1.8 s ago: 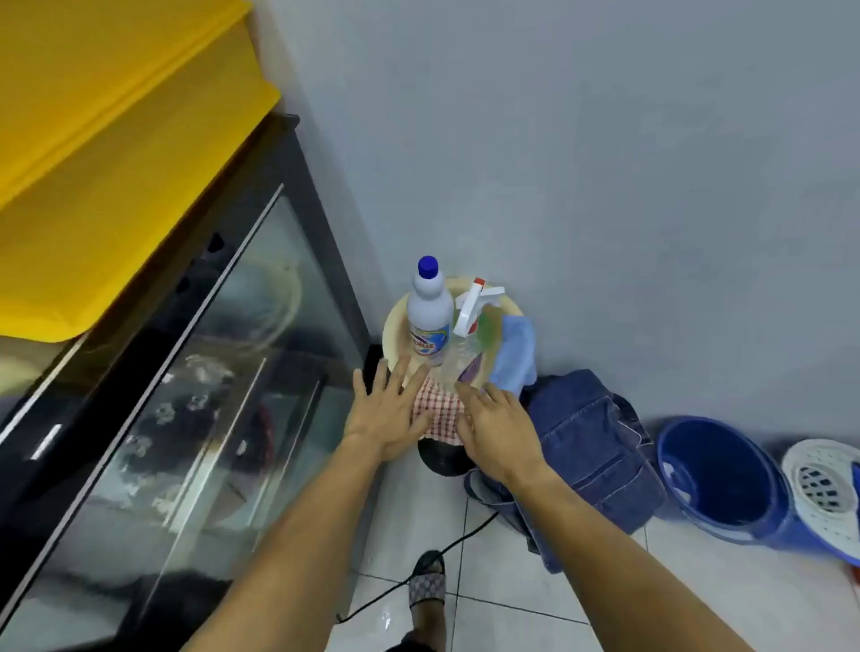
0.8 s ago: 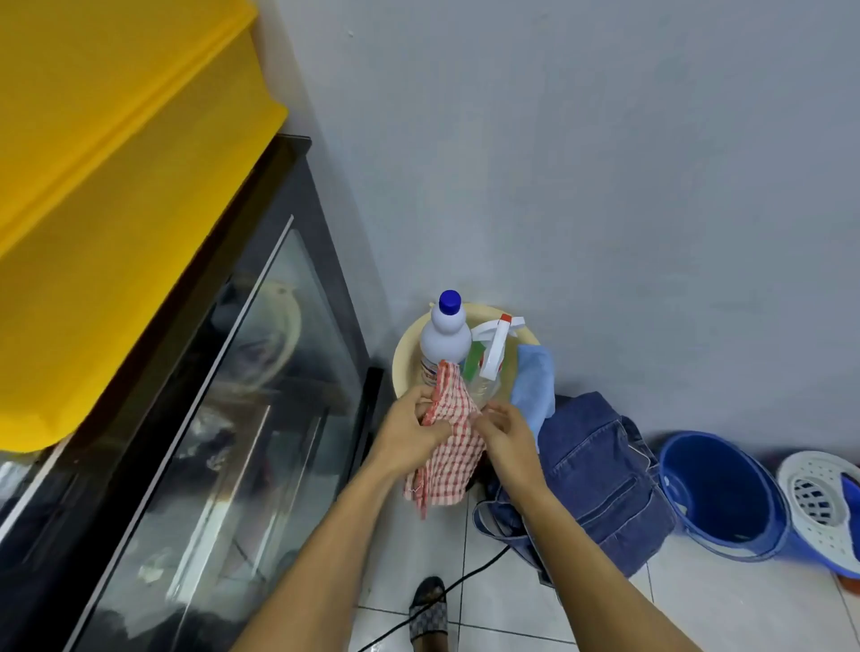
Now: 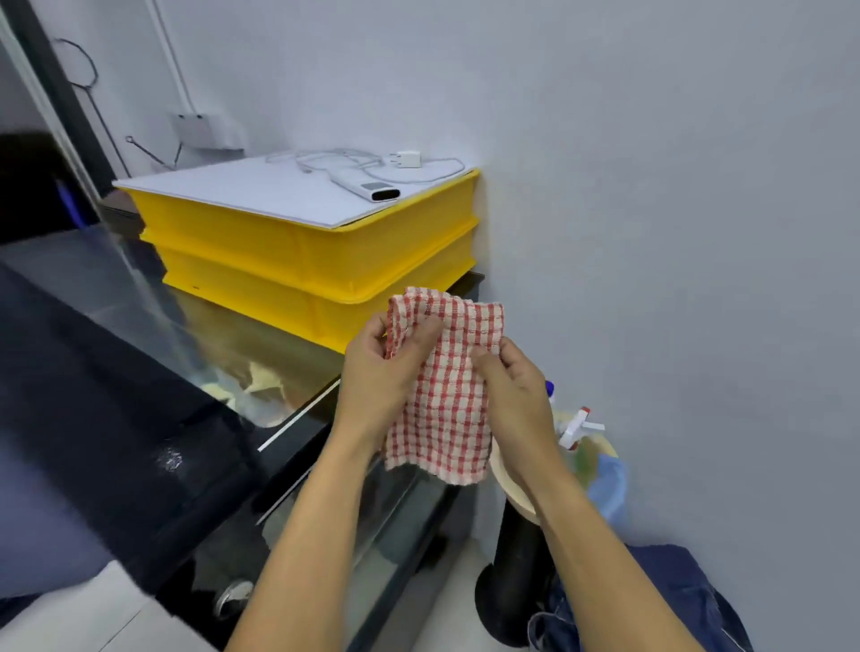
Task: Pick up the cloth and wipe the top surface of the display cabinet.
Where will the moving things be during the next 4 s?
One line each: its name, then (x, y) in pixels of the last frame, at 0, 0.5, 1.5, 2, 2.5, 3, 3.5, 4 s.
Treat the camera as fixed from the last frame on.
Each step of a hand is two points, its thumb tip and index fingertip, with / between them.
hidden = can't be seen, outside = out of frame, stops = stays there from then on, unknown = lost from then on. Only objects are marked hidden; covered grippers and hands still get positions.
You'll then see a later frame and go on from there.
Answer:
red and white checkered cloth: (442, 387) (163, 402) (235, 444) (125, 485) (156, 458) (138, 461) (131, 455) (158, 427)
left hand: (438, 320)/(424, 304) (176, 283)/(174, 271) (178, 298)/(200, 313) (220, 327)/(239, 336) (214, 334)/(239, 331) (217, 339)/(247, 322) stops
right hand: (481, 345)/(465, 329) (219, 297)/(225, 287) (225, 412)/(276, 380) (131, 443)/(184, 395) (152, 421)/(212, 384) (134, 422)/(193, 384) (134, 413)/(181, 377) (157, 393)/(201, 361)

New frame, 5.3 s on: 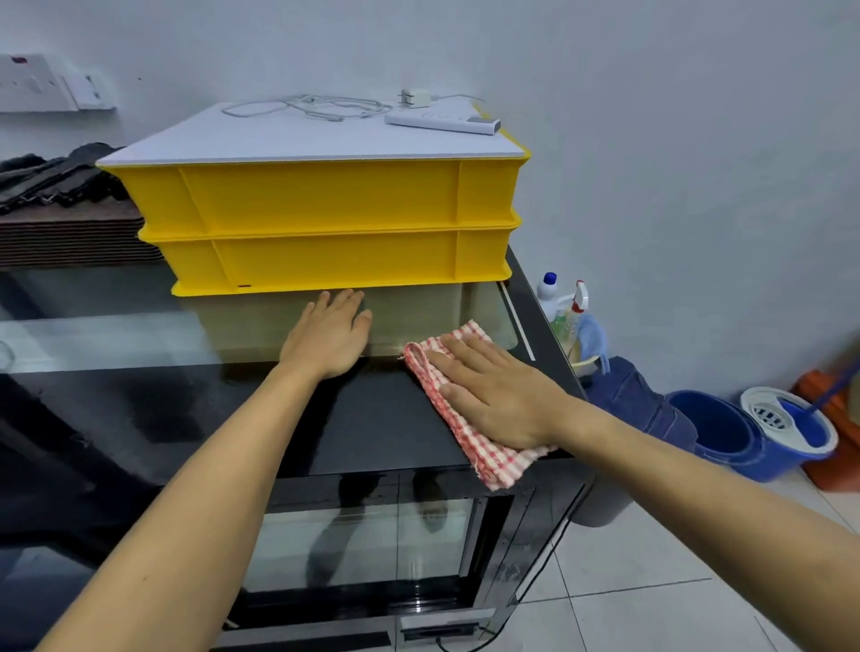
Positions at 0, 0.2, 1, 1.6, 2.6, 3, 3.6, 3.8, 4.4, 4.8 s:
red and white checkered cloth: (477, 402) (505, 340) (434, 384) (460, 393) (451, 390) (430, 347) (408, 360) (462, 411) (413, 426) (398, 349)
left hand: (364, 310)/(358, 289) (365, 311)/(358, 289) (358, 312)/(357, 290) (357, 311)/(357, 290) (355, 312)/(355, 294) (327, 323)/(330, 296) (326, 322)/(329, 296) (327, 322)/(330, 296) (322, 319)/(330, 295) (320, 318)/(330, 294)
right hand: (447, 381)/(433, 341) (480, 319)/(481, 292) (407, 360)/(401, 323) (431, 367)/(426, 328) (423, 365)/(419, 327) (403, 323)/(412, 295) (381, 337)/(388, 306) (431, 385)/(428, 345) (381, 402)/(372, 358) (370, 323)/(379, 294)

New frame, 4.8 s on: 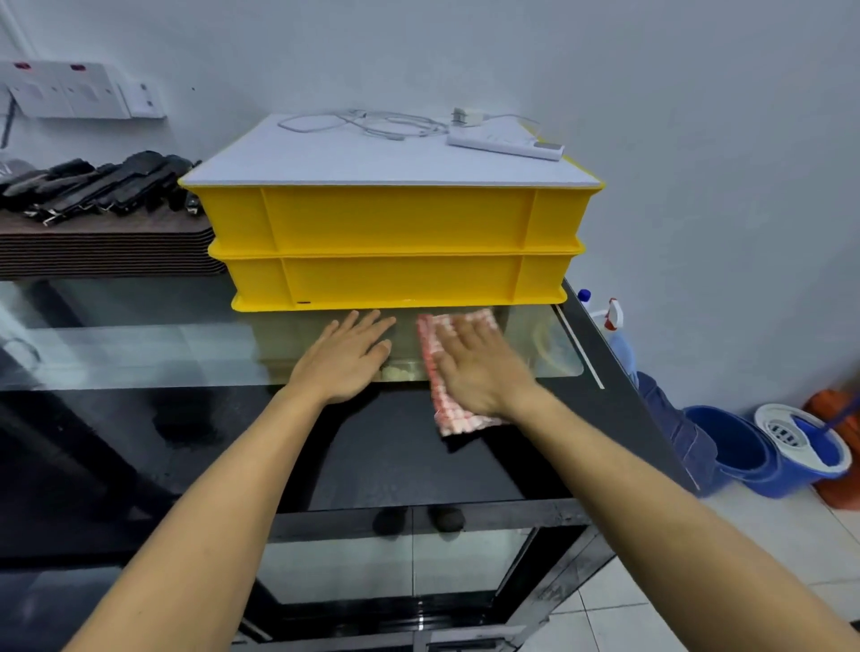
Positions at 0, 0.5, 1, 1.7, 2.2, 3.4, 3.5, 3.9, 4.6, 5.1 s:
red and white checkered cloth: (465, 372) (524, 353) (533, 365) (417, 395) (457, 363) (402, 385) (395, 419) (467, 360) (389, 377) (454, 363)
left hand: (385, 339)/(390, 313) (384, 341)/(388, 315) (355, 341)/(353, 315) (335, 335)/(330, 310) (332, 343)/(326, 317) (323, 344)/(328, 319) (303, 341)/(311, 317) (302, 344)/(309, 318) (303, 335)/(310, 317) (303, 337)/(307, 314)
right hand: (440, 347)/(443, 316) (493, 328)/(503, 299) (503, 339)/(511, 313) (396, 369)/(404, 331) (431, 340)/(447, 312) (378, 359)/(388, 327) (368, 395)/(367, 357) (437, 337)/(451, 309) (361, 353)/(378, 321) (427, 340)/(436, 311)

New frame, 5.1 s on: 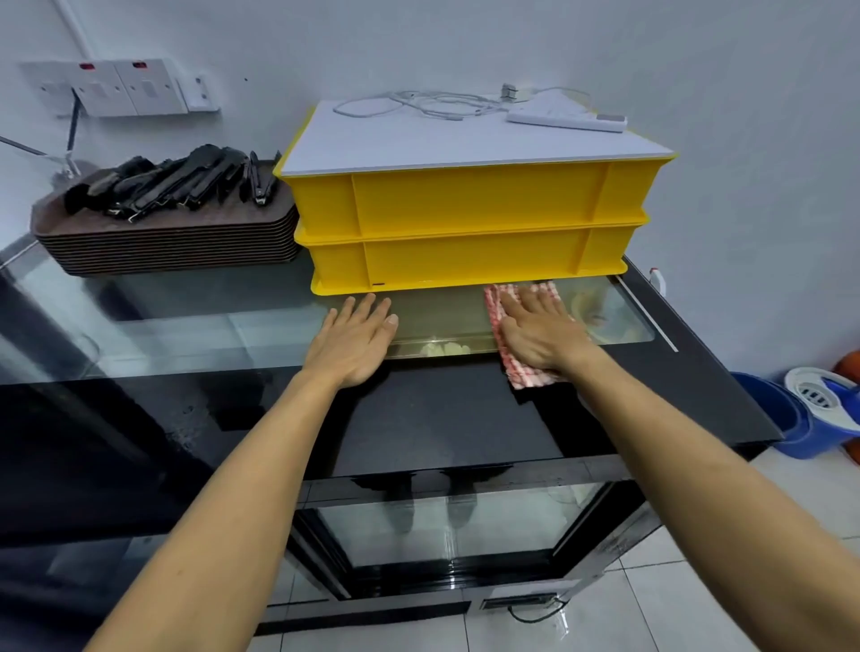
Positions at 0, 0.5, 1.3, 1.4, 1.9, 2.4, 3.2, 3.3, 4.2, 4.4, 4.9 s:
red and white checkered cloth: (529, 335) (554, 350) (453, 354) (435, 391) (467, 348) (475, 343) (444, 420) (508, 381) (422, 385) (497, 383) (421, 412)
left hand: (391, 316)/(385, 295) (389, 316)/(385, 296) (367, 317)/(372, 295) (365, 317)/(367, 292) (359, 308)/(354, 286) (362, 314)/(356, 286) (349, 318)/(363, 298) (349, 317)/(363, 296) (344, 315)/(355, 297) (339, 316)/(349, 297) (318, 315)/(330, 297)
right hand: (505, 313)/(507, 286) (518, 321)/(523, 296) (413, 323)/(419, 297) (392, 366)/(392, 332) (428, 321)/(437, 295) (435, 317)/(446, 290) (401, 398)/(399, 353) (468, 352)/(472, 316) (377, 360)/(379, 325) (459, 353)/(457, 315) (373, 386)/(373, 347)

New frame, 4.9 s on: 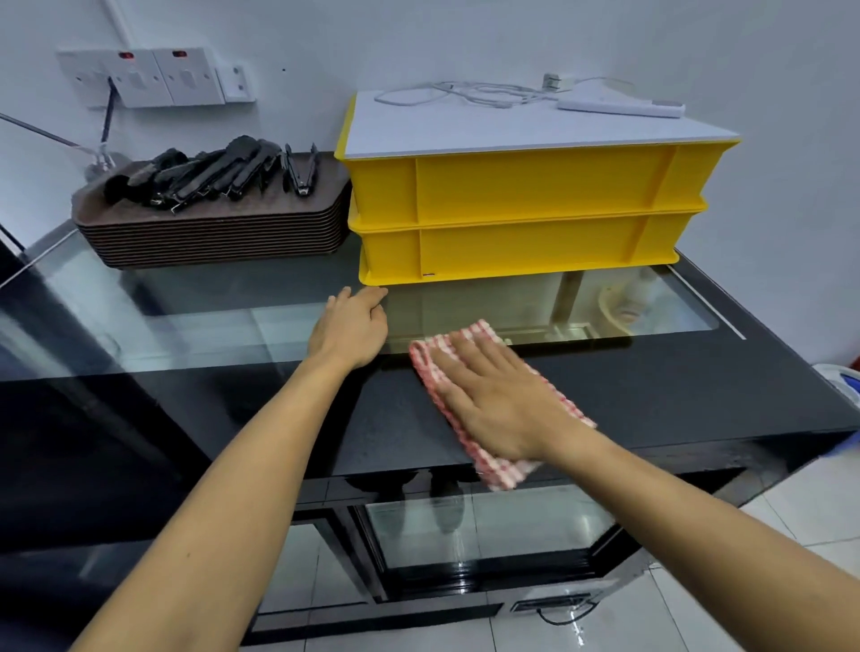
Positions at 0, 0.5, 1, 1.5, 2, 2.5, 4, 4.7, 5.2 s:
red and white checkered cloth: (493, 402) (439, 388) (441, 349) (521, 335) (533, 351) (492, 376) (436, 414) (496, 366) (408, 394)
left hand: (371, 306)/(380, 288) (367, 310)/(374, 289) (363, 307)/(356, 283) (363, 304)/(356, 283) (369, 304)/(357, 283) (367, 304)/(356, 284) (338, 303)/(341, 278) (334, 300)/(330, 276) (334, 301)/(339, 278)
right hand: (445, 375)/(437, 336) (395, 358)/(401, 324) (402, 319)/(418, 293) (480, 300)/(497, 282) (488, 319)/(501, 292) (451, 342)/(462, 309) (392, 385)/(392, 342) (456, 326)/(468, 298) (363, 367)/(365, 332)

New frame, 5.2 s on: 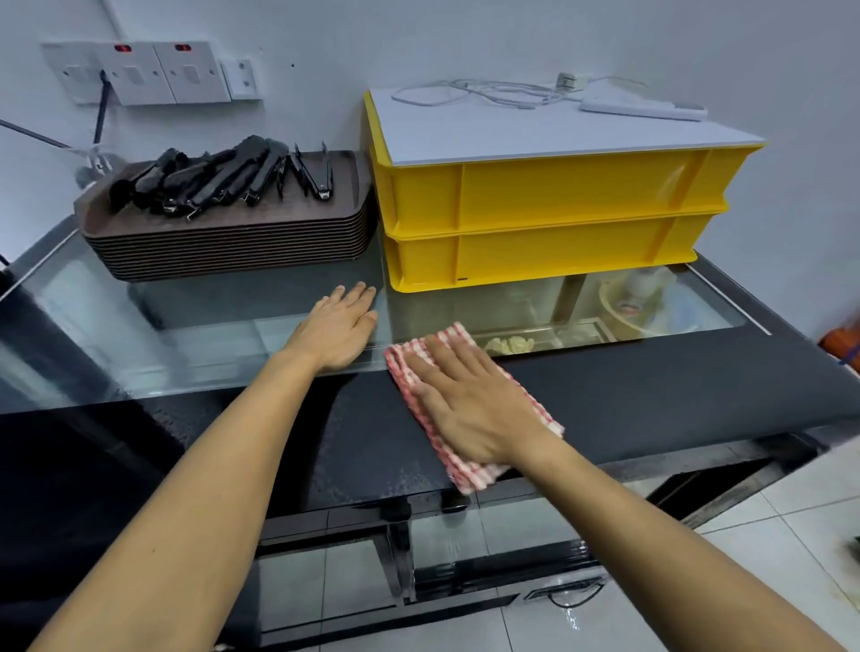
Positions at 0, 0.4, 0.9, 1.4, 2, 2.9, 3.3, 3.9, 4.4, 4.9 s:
red and white checkered cloth: (466, 405) (447, 376) (430, 372) (452, 356) (403, 408) (459, 345) (446, 401) (454, 371) (425, 404) (373, 341)
left hand: (370, 310)/(369, 285) (356, 306)/(367, 283) (357, 306)/(365, 281) (353, 307)/(365, 282) (348, 303)/(362, 282) (343, 299)/(350, 281) (308, 303)/(317, 283) (305, 302)/(313, 281) (306, 304)/(312, 282) (299, 290)/(303, 282)
right hand: (422, 381)/(413, 343) (410, 348)/(409, 313) (391, 348)/(391, 315) (410, 330)/(410, 301) (357, 391)/(342, 349) (422, 323)/(418, 293) (397, 382)/(386, 342) (414, 351)/(404, 315) (381, 386)/(363, 349) (333, 323)/(333, 293)

